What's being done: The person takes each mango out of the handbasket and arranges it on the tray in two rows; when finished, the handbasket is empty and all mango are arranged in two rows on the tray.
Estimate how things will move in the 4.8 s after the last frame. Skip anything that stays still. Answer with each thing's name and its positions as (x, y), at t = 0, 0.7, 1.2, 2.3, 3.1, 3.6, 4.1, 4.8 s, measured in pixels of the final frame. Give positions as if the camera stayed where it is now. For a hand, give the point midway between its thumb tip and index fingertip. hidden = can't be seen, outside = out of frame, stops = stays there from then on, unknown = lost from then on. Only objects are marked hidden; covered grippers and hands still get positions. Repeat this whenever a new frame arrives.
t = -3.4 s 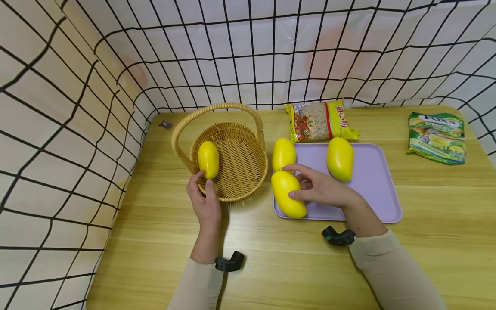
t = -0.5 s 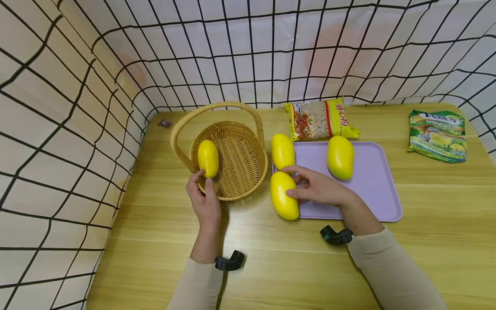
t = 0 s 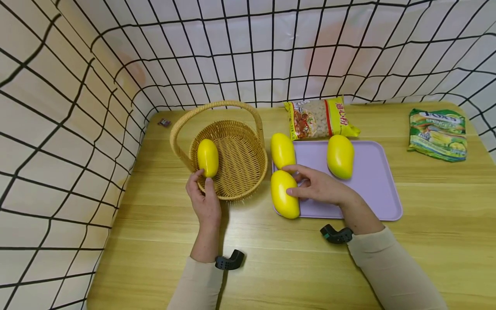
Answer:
right hand: (287, 181) (289, 180) (291, 178) (254, 187) (216, 150) (209, 144) (207, 147) (207, 148)

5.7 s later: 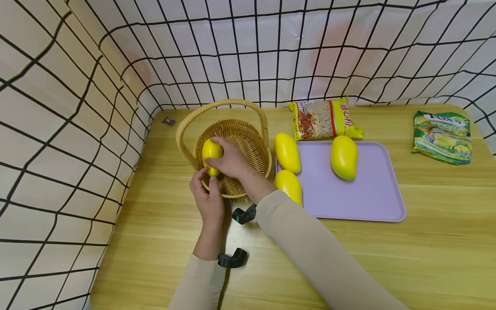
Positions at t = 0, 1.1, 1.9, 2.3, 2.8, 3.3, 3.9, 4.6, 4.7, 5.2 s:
yellow mango: hidden (218, 147) (239, 171) (258, 171) (292, 168) (314, 170) (330, 186) (343, 196) stops

